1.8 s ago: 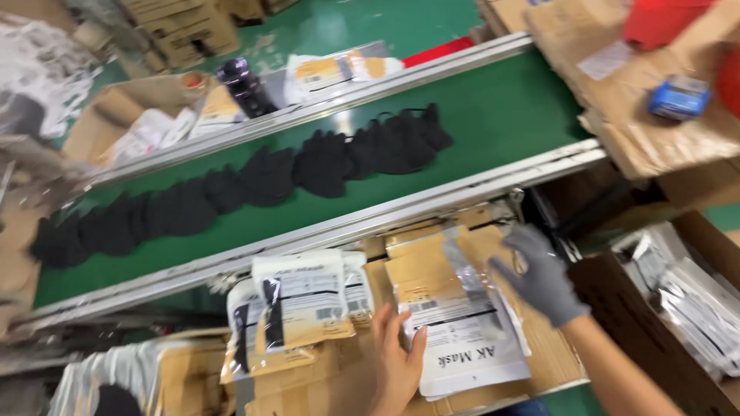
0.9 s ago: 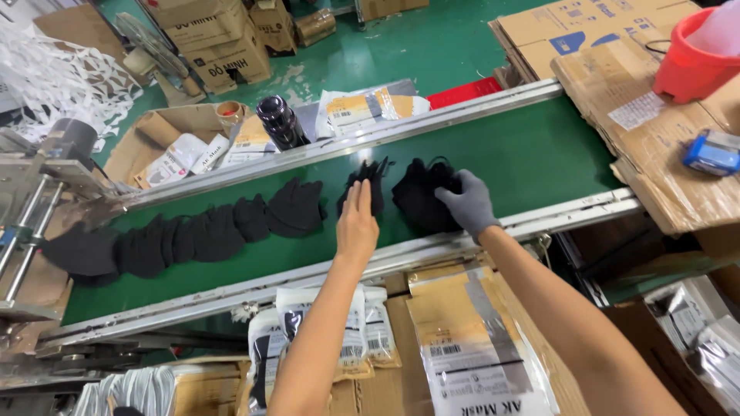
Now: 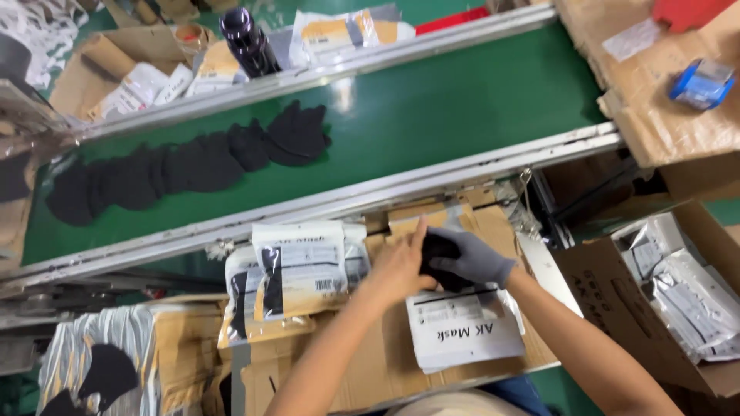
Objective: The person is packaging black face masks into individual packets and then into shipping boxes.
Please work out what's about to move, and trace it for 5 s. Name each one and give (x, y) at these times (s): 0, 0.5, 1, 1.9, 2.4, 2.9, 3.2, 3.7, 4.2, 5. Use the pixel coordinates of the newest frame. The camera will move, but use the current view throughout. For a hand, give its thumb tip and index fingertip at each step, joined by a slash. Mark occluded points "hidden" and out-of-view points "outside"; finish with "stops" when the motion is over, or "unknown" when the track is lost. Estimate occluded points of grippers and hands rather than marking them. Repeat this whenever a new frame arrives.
stack of black masks: (442, 257) (513, 137) (510, 139) (515, 151) (492, 145) (452, 220) (435, 251) (433, 260) (441, 250) (482, 283)
small bunch of black masks: (281, 139) (281, 139) (306, 130) (366, 111) (384, 109) hidden hidden hidden hidden hidden
AK Mask packet: (461, 303) (461, 303) (461, 303) (461, 303) (461, 303) (461, 303) (461, 303) (461, 303) (431, 285) (411, 240)
left hand: (429, 276)/(415, 209) (453, 313)/(445, 275) (279, 171)/(266, 153) (372, 170)/(369, 119) (360, 143)/(358, 120) (430, 259)/(416, 199) (420, 282)/(413, 217) (432, 298)/(429, 206) (447, 325)/(440, 295) (449, 267)/(453, 256)
right hand: (435, 270)/(422, 228) (515, 135)/(517, 123) (516, 139)/(516, 136) (520, 152)/(520, 145) (496, 149)/(501, 140) (454, 234)/(440, 210) (432, 287)/(434, 213) (435, 272)/(427, 236) (448, 281)/(433, 242) (466, 293)/(461, 280)

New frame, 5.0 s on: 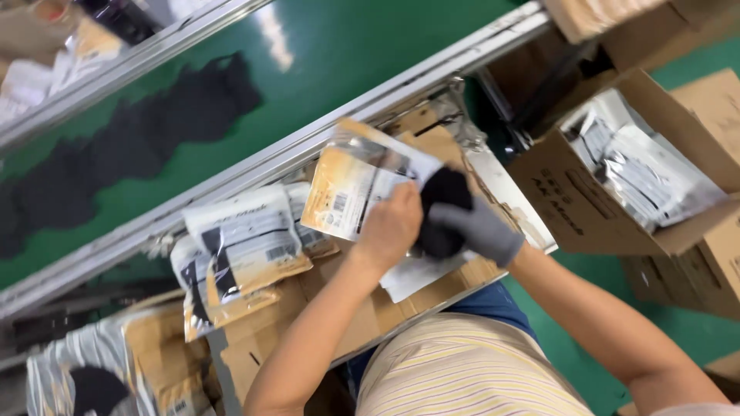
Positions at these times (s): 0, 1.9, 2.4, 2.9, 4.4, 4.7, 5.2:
stack of black masks: (150, 129) (150, 129) (150, 129) (258, 77) (393, 171) (382, 177) (405, 124)
AK Mask packet: (364, 185) (197, 275) (196, 256) stops
left hand: (410, 203)/(412, 191) (234, 239)/(204, 227) (110, 215)/(46, 180) (206, 124)/(177, 92) (390, 209)/(338, 122) (392, 218)/(352, 133) (380, 202)/(356, 159)
right hand: (432, 225)/(426, 213) (371, 135)/(376, 124) unknown

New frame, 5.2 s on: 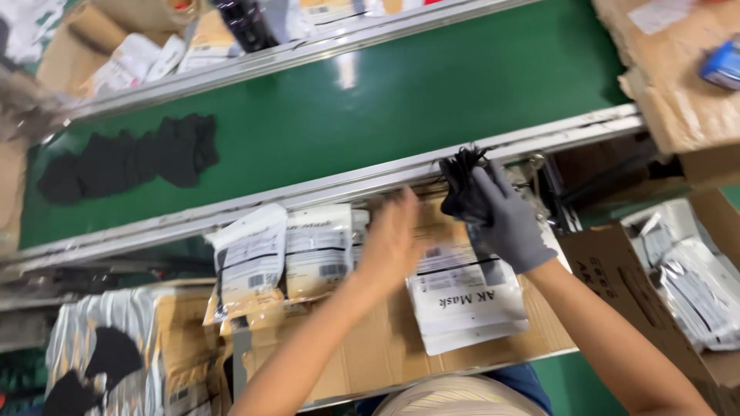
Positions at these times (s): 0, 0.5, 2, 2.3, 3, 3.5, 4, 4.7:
stack of black masks: (466, 188) (478, 218) (404, 318) hidden hidden hidden hidden hidden
AK Mask packet: (462, 283) (443, 261) (429, 330) (412, 337) (286, 251) hidden hidden hidden
AK Mask packet: hidden hidden (452, 247) (452, 247) (437, 264) (452, 233) stops
left hand: (424, 254)/(413, 210) (442, 296)/(455, 277) (488, 353)/(488, 348) (459, 320)/(452, 314) (302, 268)/(296, 228) outside outside outside
right hand: (465, 230)/(459, 188) (467, 251)/(461, 217) (472, 325)/(467, 319) (462, 331)/(468, 299) (467, 282)/(481, 258) (568, 329)/(587, 308) (570, 333)/(585, 317) (574, 337)/(588, 319)

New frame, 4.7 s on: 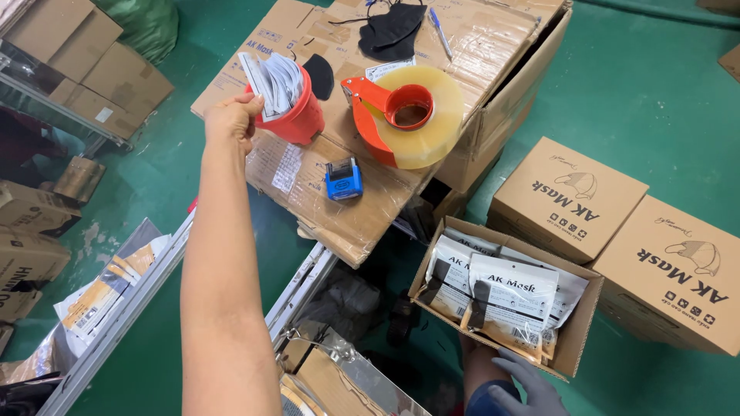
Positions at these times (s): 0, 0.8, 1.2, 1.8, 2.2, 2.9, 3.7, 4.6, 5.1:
stack of black masks: (116, 412) (116, 412) (116, 412) (116, 412) (116, 412) (116, 412) (116, 412) (116, 412) (227, 307)
white paper slip: (260, 81) (259, 58) (261, 57) (257, 74) (297, 107) (511, 309) (510, 306) (490, 319) (490, 319)
open cardboard box of mask packets: (504, 298) (504, 298) (504, 298) (504, 298) (504, 298) (511, 296) (511, 294) (459, 332) (459, 332)
left hand: (263, 98)/(255, 96) (275, 79)/(288, 87) (276, 83)/(288, 84) (266, 89)/(259, 101) (291, 113)/(274, 137) (531, 342)/(504, 269) (529, 338)/(498, 271) (405, 341)/(391, 306) outside
right hand: (494, 390)/(495, 358) (494, 397)/(496, 368) (494, 397)/(497, 369) (497, 399)/(499, 370) (549, 374)/(558, 355) (532, 348)/(559, 324) (588, 307)/(590, 301) (432, 233)/(431, 228) (261, 253)/(284, 229)

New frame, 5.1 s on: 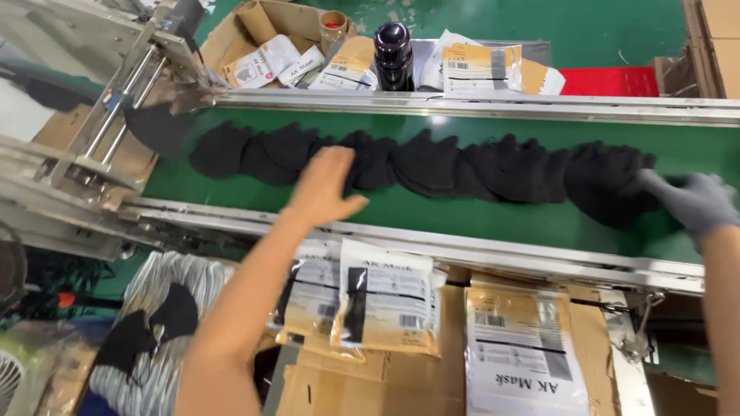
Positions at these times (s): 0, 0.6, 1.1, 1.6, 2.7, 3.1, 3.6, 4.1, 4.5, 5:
stack of black masks: (520, 173) (507, 169) (522, 209) (507, 304) (514, 314) (530, 309) (535, 379) (544, 372) (559, 356) hidden
AK Mask packet: (523, 352) (523, 352) (523, 352) (523, 352) (503, 342) (502, 341) (473, 296) (475, 337) (507, 354) (473, 383)
left hand: (362, 199)/(350, 152) (477, 187)/(474, 145) (465, 189)/(473, 158) (498, 335)/(482, 239) (488, 385)/(492, 378) (503, 359)/(502, 357) (511, 321)/(509, 315) (522, 386)/(534, 351) outside/(546, 386) (481, 394)/(497, 395)
right hand: (631, 184)/(658, 189) (540, 170)/(585, 148) (535, 217)/(568, 192) (517, 344)/(546, 276) (515, 359)/(512, 303) (533, 337)/(526, 292) (549, 382)/(543, 351) (541, 377)/(537, 355) (537, 389)/(531, 362) (520, 386)/(524, 363)

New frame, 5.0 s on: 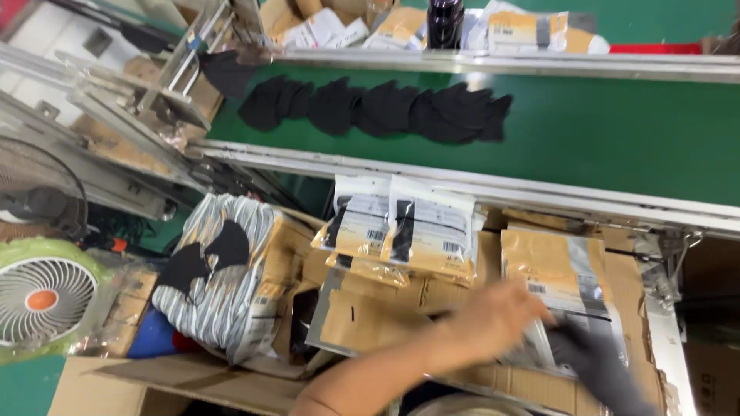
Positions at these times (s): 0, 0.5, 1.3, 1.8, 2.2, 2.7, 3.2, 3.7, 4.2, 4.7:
stack of black masks: (393, 110) (393, 110) (393, 110) (442, 79) (485, 84) (538, 109) (586, 143) (639, 140) (592, 264) (577, 245)
AK Mask packet: (515, 329) (409, 235) (371, 213) stops
left hand: (530, 323)/(547, 323) (376, 196)/(379, 182) (312, 128)/(315, 107) (378, 144)/(378, 112) (428, 123)/(426, 97) (475, 139)/(497, 112) (513, 172)/(544, 136) (526, 191)/(536, 143) (537, 296)/(540, 202) (513, 282)/(528, 210)
right hand: (556, 345)/(560, 324) (474, 281)/(479, 277) (634, 202)/(633, 219) (627, 195)/(654, 196) (541, 120)/(594, 132) (575, 151)/(584, 148) (573, 176)/(574, 167) (560, 179)/(587, 147) (567, 299)/(589, 239) (529, 287)/(547, 243)

